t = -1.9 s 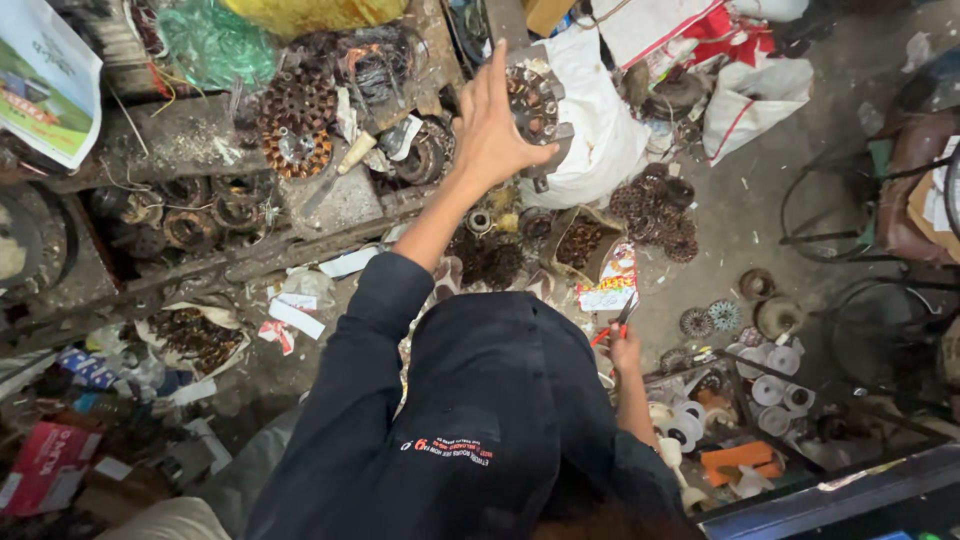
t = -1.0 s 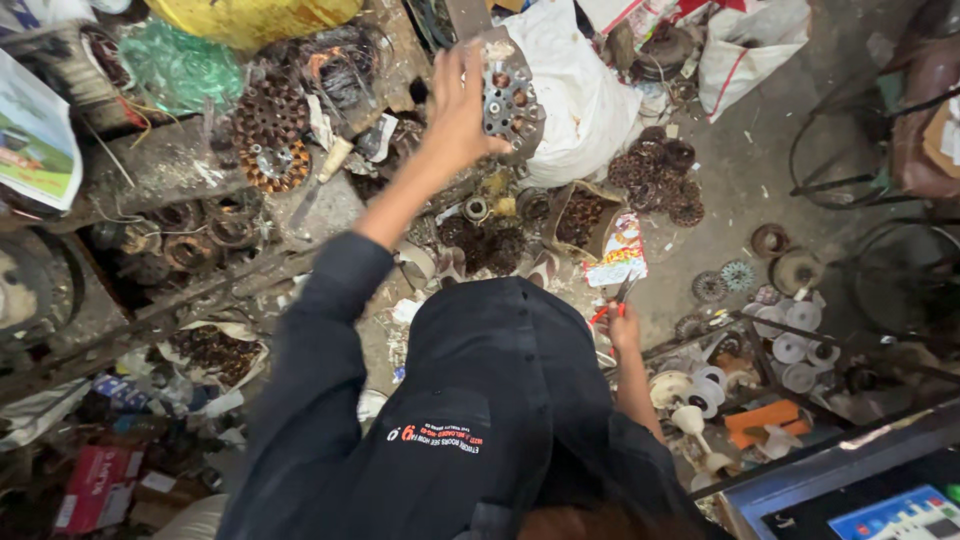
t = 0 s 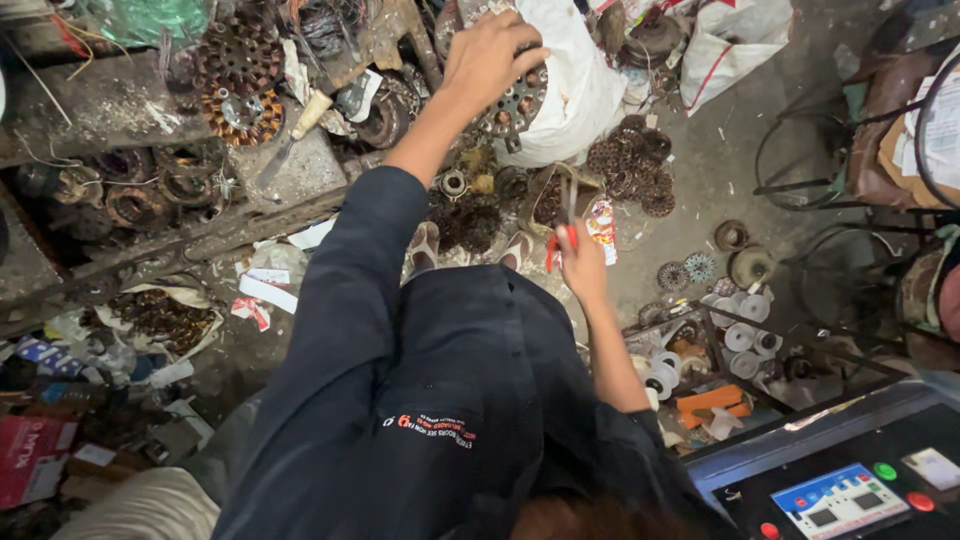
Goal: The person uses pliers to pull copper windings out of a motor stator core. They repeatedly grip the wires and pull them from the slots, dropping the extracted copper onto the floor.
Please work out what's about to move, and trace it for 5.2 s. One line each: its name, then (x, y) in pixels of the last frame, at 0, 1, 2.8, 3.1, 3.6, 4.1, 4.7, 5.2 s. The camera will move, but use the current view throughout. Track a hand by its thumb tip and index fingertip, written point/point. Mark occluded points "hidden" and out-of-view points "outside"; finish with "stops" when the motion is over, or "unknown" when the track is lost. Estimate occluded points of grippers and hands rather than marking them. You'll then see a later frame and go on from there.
red-handled long-nose pliers: (567, 225) (517, 164) (597, 311) (592, 253) (545, 172) (540, 170) stops
left hand: (544, 58)/(535, 45) (550, 54)/(532, 53) (556, 61)/(516, 51) (560, 55)/(536, 39) (559, 75)/(539, 57) (561, 78)/(541, 65) (559, 73)/(536, 65) (556, 77)/(532, 69)
right hand: (561, 230)/(564, 225) (510, 173)/(520, 177) (588, 283)/(582, 290) (584, 239)/(581, 243) (545, 188)/(553, 189) (541, 180)/(550, 180) stops

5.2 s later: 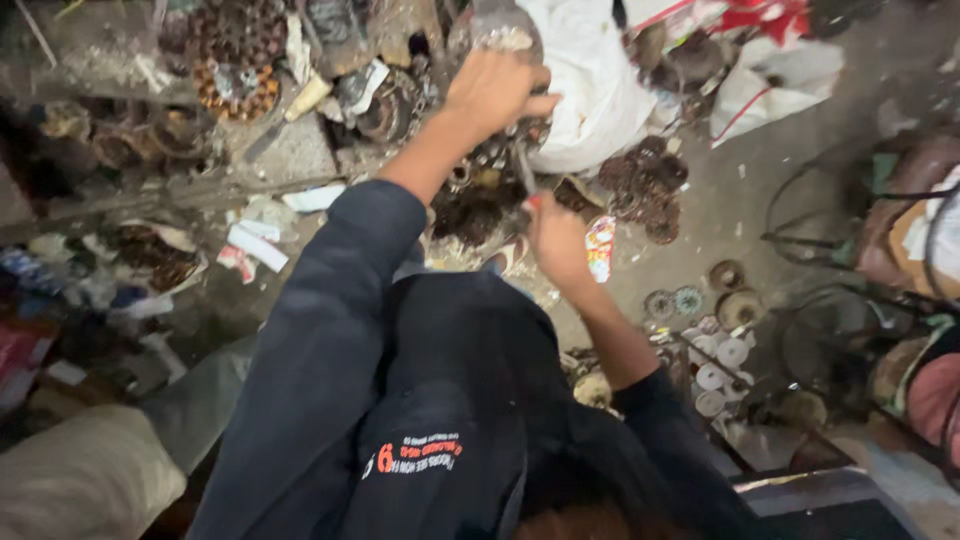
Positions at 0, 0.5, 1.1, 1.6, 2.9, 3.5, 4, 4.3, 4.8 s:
round slotted motor stator core: (507, 117) (500, 118) (503, 116) (525, 110) (473, 134) (479, 152) (479, 140) (474, 145) (475, 161)
red-handled long-nose pliers: (528, 183) (525, 185) (533, 176) (541, 183) (550, 200) (516, 268) (574, 362) (609, 419) (515, 299)
left hand: (557, 103)/(534, 86) (559, 97)/(535, 79) (556, 90)/(531, 73) (569, 91)/(541, 75) (392, 140)/(436, 105) (369, 126)/(455, 85) (377, 156)/(408, 69) (373, 160)/(406, 69) (379, 180)/(412, 86)
right hand: (520, 199)/(531, 198) (519, 211)/(517, 196) (524, 194)/(528, 179) (531, 201)/(542, 187) (501, 219)/(525, 193) (516, 247)/(506, 225) (537, 288)/(544, 280) (569, 355)/(564, 331) (520, 296)/(523, 284)

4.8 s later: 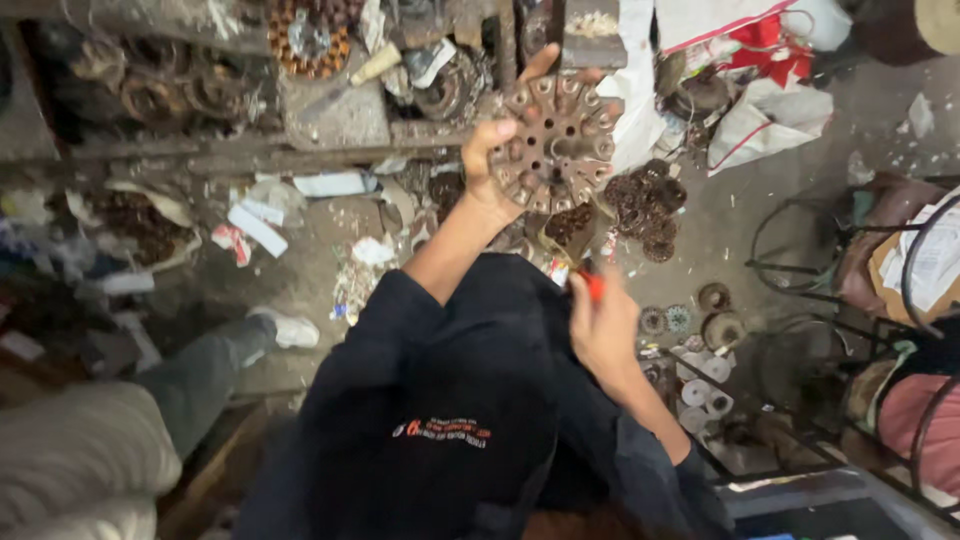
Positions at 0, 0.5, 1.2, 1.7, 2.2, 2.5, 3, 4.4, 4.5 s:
round slotted motor stator core: (552, 143) (553, 144) (552, 122) (586, 58) (557, 27) stops
red-handled long-nose pliers: (586, 273) (581, 261) (639, 69) (661, 30) (581, 125) (477, 149) outside stops
red-and-black-handled metal snips: hidden hidden hidden hidden hidden hidden hidden (449, 153) (500, 176)
left hand: (510, 121)/(561, 37) (507, 125)/(554, 51) (521, 72)/(548, 67) (571, 241)/(563, 193) (641, 190)/(629, 159) (335, 191)/(336, 190) (286, 251)/(294, 232) (392, 143)/(419, 184) (452, 180)/(459, 192)
right hand: (588, 273)/(589, 263) (592, 266)/(593, 266) (587, 106)/(597, 92) (638, 45)/(667, 39) (584, 145)/(591, 135) (475, 169)/(472, 161) outside (418, 215)/(428, 160) (436, 221)/(455, 162)

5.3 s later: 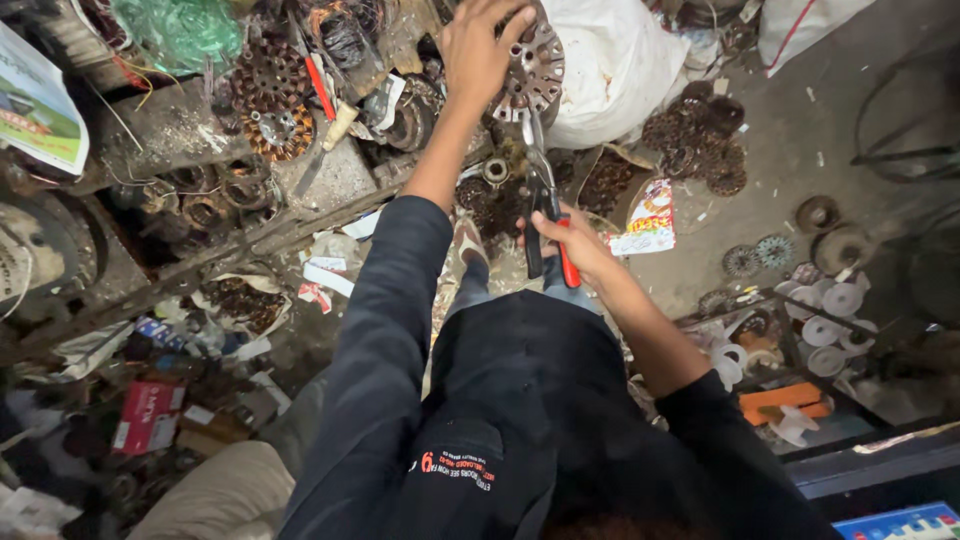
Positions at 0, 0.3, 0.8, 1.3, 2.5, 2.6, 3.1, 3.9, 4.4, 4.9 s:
red-and-black-handled metal snips: (543, 195) (539, 178) (539, 187) (545, 183) (540, 171) (545, 187) (569, 225) (538, 189) (536, 194) (534, 199)
left hand: (525, 15)/(517, 3) (520, 14)/(519, 7) (520, 10)/(515, 9) (520, 8)/(516, 11) outside outside (509, 4)/(494, 6) (542, 22)/(525, 22) stops
right hand: (535, 216)/(526, 197) (534, 194)/(521, 181) (524, 206)/(524, 205) (525, 203)/(529, 203) (519, 199)/(539, 197) (523, 207)/(534, 198) (544, 243)/(547, 230) (527, 210)/(515, 202) (526, 218)/(523, 214) (517, 210)/(521, 214)

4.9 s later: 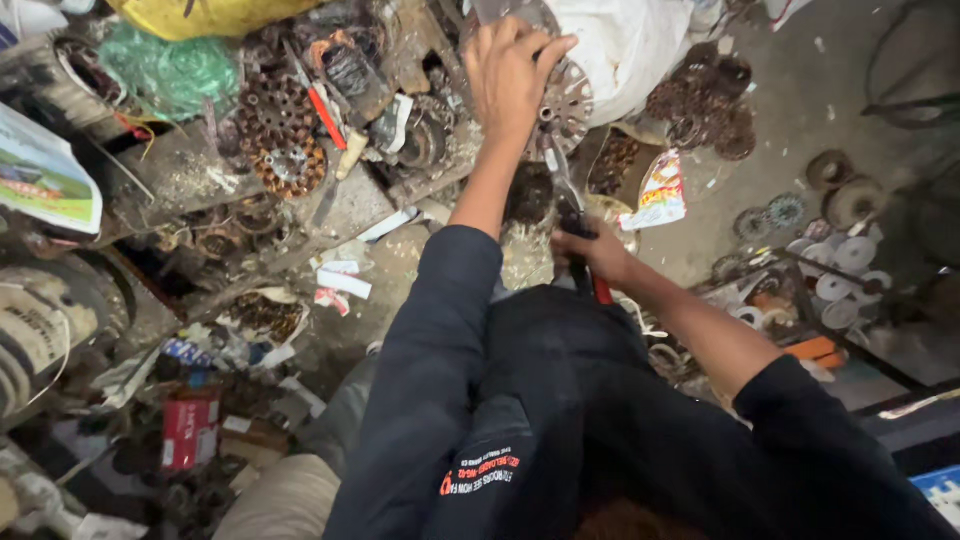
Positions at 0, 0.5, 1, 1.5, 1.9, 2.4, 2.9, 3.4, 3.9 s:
red-and-black-handled metal snips: (571, 218) (570, 212) (576, 203) (583, 201) (568, 205) (577, 204) (580, 205) (577, 205) (569, 214)
left hand: (568, 44)/(548, 41) (568, 38)/(544, 39) (566, 38)/(546, 38) (565, 36)/(543, 39) (513, 44)/(494, 26) (554, 231)/(590, 230) (556, 233)/(575, 253) (557, 232)/(600, 229) (531, 34)/(521, 23)

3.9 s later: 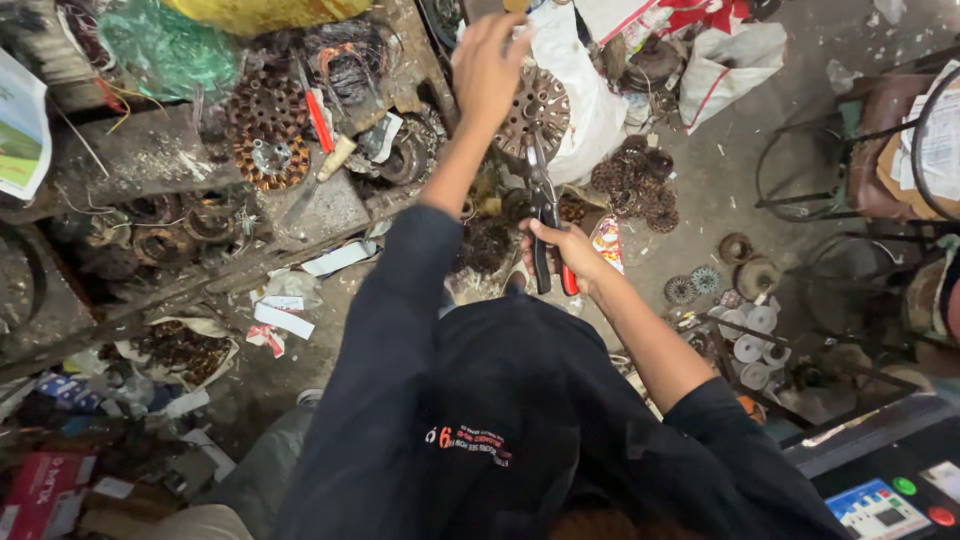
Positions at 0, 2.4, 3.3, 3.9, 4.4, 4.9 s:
round slotted motor stator core: (528, 112) (546, 85) (545, 109) (542, 135) (552, 114) (567, 95)
red-and-black-handled metal snips: (545, 210) (557, 220) (557, 223) (548, 241) (553, 225) (566, 213)
left hand: (530, 48)/(520, 41) (572, 71)/(557, 78) (576, 84)/(560, 93) (570, 103)/(557, 109) (587, 85)/(573, 94) (599, 66)/(590, 71)
right hand: (534, 224)/(522, 230) (548, 244)/(546, 250) (545, 242)/(544, 246) (533, 247)/(536, 254) (537, 233)/(544, 240) (547, 224)/(560, 227)

